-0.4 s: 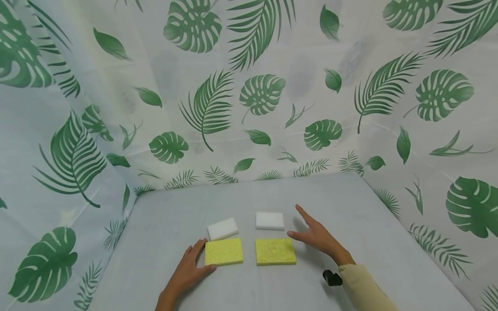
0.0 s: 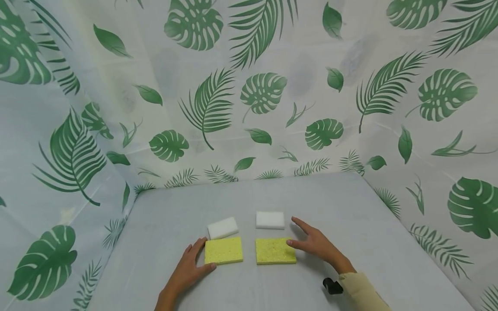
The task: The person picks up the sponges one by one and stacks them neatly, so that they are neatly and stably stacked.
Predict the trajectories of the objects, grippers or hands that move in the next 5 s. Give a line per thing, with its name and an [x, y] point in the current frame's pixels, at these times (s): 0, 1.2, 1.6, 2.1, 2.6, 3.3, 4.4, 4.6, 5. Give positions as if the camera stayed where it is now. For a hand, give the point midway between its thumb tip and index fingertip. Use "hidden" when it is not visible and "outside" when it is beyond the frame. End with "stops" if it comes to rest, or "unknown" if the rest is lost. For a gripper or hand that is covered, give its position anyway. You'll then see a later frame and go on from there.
yellow sponge: [275, 251] [275, 251] [275, 251] [275, 251] [276, 249] [276, 245] [251, 238] [247, 239] [236, 240]
right hand: [298, 228] [294, 245] [295, 248] [294, 250] [294, 248] [293, 244] [268, 236] [264, 236] [254, 237]

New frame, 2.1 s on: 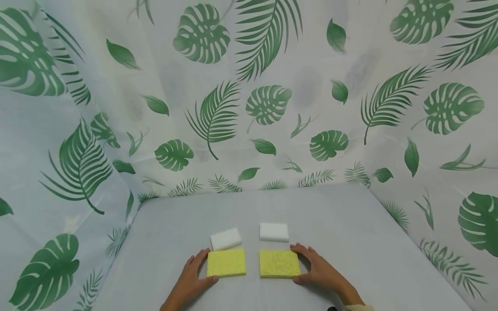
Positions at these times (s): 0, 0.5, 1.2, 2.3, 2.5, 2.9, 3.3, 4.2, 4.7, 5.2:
yellow sponge: [279, 263] [280, 261] [280, 257] [254, 249] [250, 250] [239, 251] [232, 254] [225, 257] stops
right hand: [299, 263] [299, 261] [298, 257] [272, 248] [268, 247] [258, 248] [251, 250] [244, 253] stops

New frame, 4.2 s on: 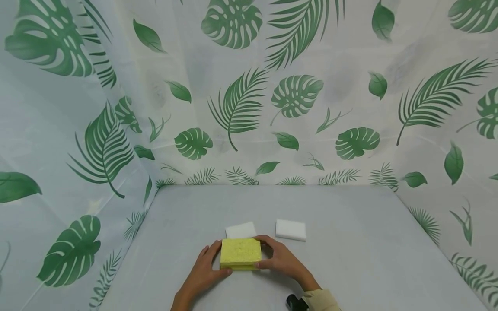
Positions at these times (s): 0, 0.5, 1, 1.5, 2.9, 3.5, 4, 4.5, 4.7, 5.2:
right hand: [260, 250] [261, 252] [261, 253] [261, 253] [297, 224] [314, 222] [315, 227] [313, 228] stops

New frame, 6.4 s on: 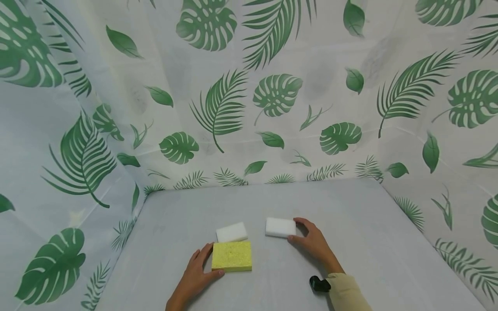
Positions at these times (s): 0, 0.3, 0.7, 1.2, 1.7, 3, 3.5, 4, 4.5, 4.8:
white sponge: [281, 227] [281, 228] [280, 228] [272, 228] [263, 230] [236, 246] [232, 249] stops
right hand: [300, 227] [300, 227] [298, 229] [292, 229] [282, 231] [255, 243] [252, 247] [252, 248] [252, 249] [252, 241]

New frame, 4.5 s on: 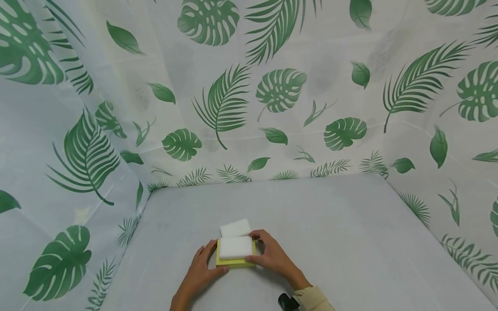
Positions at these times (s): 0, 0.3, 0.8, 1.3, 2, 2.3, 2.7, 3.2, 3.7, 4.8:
right hand: [256, 246] [256, 238] [269, 221] [271, 219] [265, 218] [262, 219] [257, 221] stops

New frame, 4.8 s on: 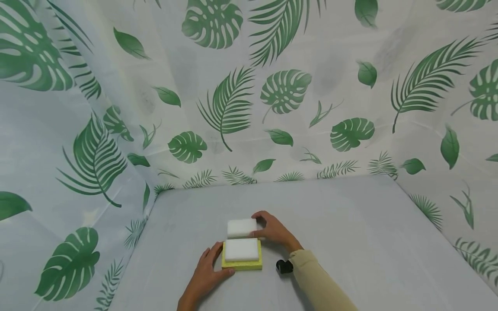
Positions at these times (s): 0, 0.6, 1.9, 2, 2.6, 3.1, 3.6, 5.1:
white sponge: [242, 228] [246, 224] [246, 233] [246, 234] [242, 242] stops
right hand: [260, 225] [263, 223] [264, 231] [264, 232] [261, 240] stops

